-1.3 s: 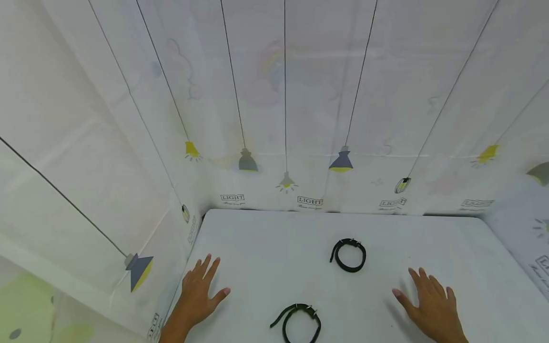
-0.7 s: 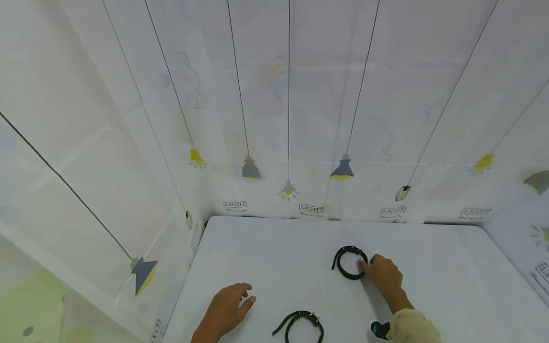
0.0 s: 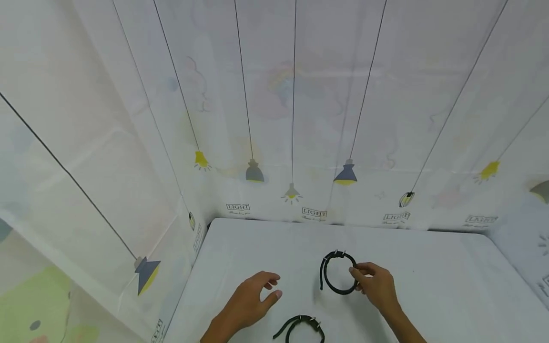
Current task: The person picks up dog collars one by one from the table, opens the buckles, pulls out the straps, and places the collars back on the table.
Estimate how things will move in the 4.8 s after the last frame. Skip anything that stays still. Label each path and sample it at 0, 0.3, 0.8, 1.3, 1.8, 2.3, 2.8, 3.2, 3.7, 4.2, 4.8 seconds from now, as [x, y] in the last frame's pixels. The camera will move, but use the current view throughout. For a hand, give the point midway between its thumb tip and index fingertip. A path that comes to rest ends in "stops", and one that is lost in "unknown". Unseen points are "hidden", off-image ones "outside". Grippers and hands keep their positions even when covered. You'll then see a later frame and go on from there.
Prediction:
black dog collar: [340, 272] [321, 282] [312, 296] [314, 304] [312, 305] [312, 308] [310, 300] [307, 302] stops
left hand: [288, 282] [310, 266] [315, 280] [319, 294] [320, 294] [323, 292] [316, 290] [318, 292] [320, 290] [314, 288] [319, 293]
right hand: [357, 266] [339, 274] [332, 289] [328, 288] [327, 295] [325, 298] [330, 295] [329, 295] [322, 292] [336, 284] [322, 294]

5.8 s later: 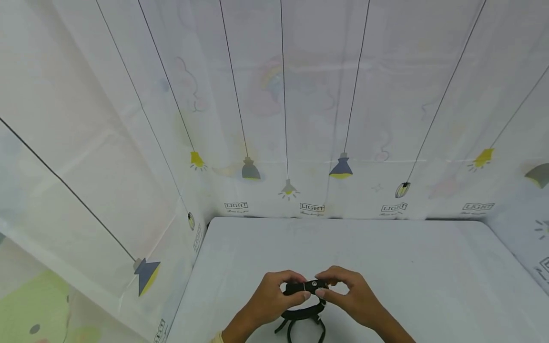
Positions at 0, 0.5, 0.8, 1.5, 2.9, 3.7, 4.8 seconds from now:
left hand: [315, 285] [315, 285] [314, 287] [313, 291] [312, 287] [314, 286] [303, 293]
right hand: [322, 281] [321, 282] [325, 285] [324, 293] [328, 285] [321, 285] [310, 290]

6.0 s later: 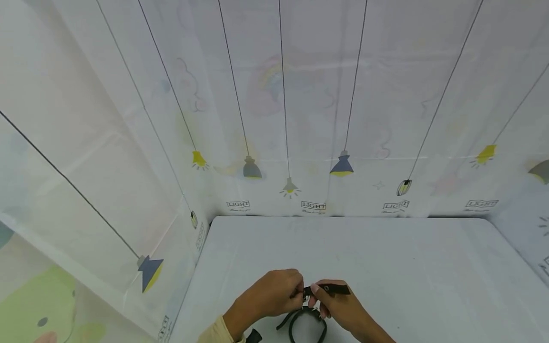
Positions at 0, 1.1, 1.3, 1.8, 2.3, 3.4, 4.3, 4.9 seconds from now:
black dog collar: [310, 292] [309, 278] [306, 279] [300, 282] [292, 282] [294, 285] [306, 286] [315, 274]
left hand: [306, 291] [308, 278] [307, 277] [306, 278] [303, 272] [293, 268] [284, 262] [271, 262]
right hand: [314, 290] [324, 272] [320, 271] [310, 284] [313, 284] [323, 285] [346, 270] [370, 262]

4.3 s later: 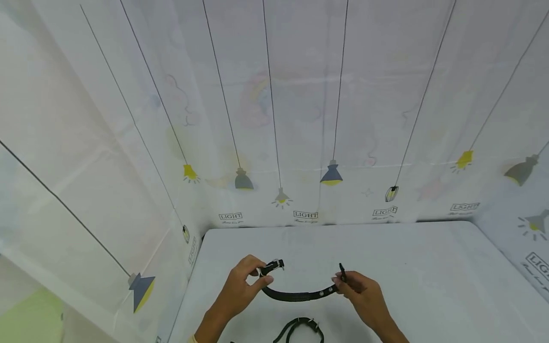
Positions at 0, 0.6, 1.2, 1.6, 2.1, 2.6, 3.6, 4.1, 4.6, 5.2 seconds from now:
black dog collar: [300, 295] [310, 283] [313, 287] [315, 287] stops
dark green dog collar: [303, 333] [303, 333] [303, 333] [303, 333] [303, 333] [303, 333] [305, 327] [301, 307] [302, 313] [301, 312]
left hand: [278, 271] [265, 273] [267, 278] [267, 280] [267, 279] [272, 273] [303, 313] [303, 292] [309, 296] [307, 298]
right hand: [339, 276] [363, 267] [372, 273] [376, 277] [377, 276] [375, 261] [317, 314] [318, 296] stops

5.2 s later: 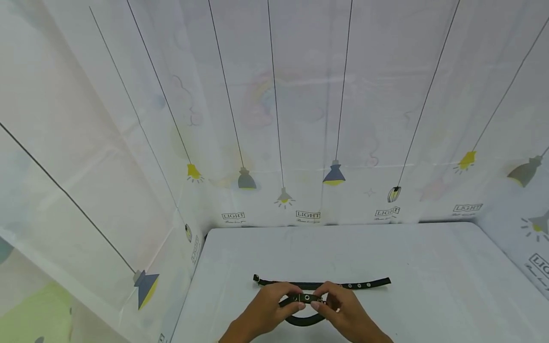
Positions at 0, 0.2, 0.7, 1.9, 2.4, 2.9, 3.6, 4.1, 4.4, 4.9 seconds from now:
dark green dog collar: [305, 309] [304, 310] [303, 315] [302, 310] [301, 307] [298, 305] [303, 302] [306, 294] stops
right hand: [318, 297] [320, 297] [317, 303] [317, 299] [328, 288] [315, 290] [323, 284] [322, 290] stops

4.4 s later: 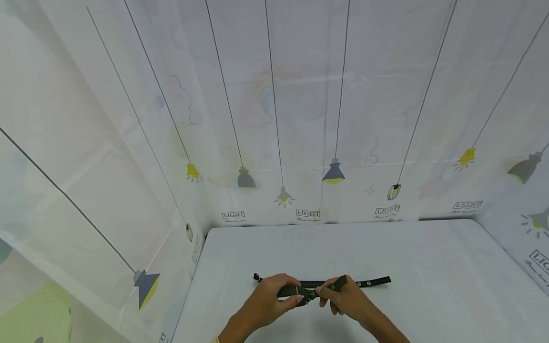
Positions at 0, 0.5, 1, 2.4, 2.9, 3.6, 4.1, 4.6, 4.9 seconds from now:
left hand: [308, 289] [314, 292] [311, 294] [304, 302] [303, 299] [305, 291] [307, 289] [299, 292] [300, 293]
right hand: [322, 289] [318, 287] [317, 288] [311, 296] [310, 293] [313, 288] [315, 281] stops

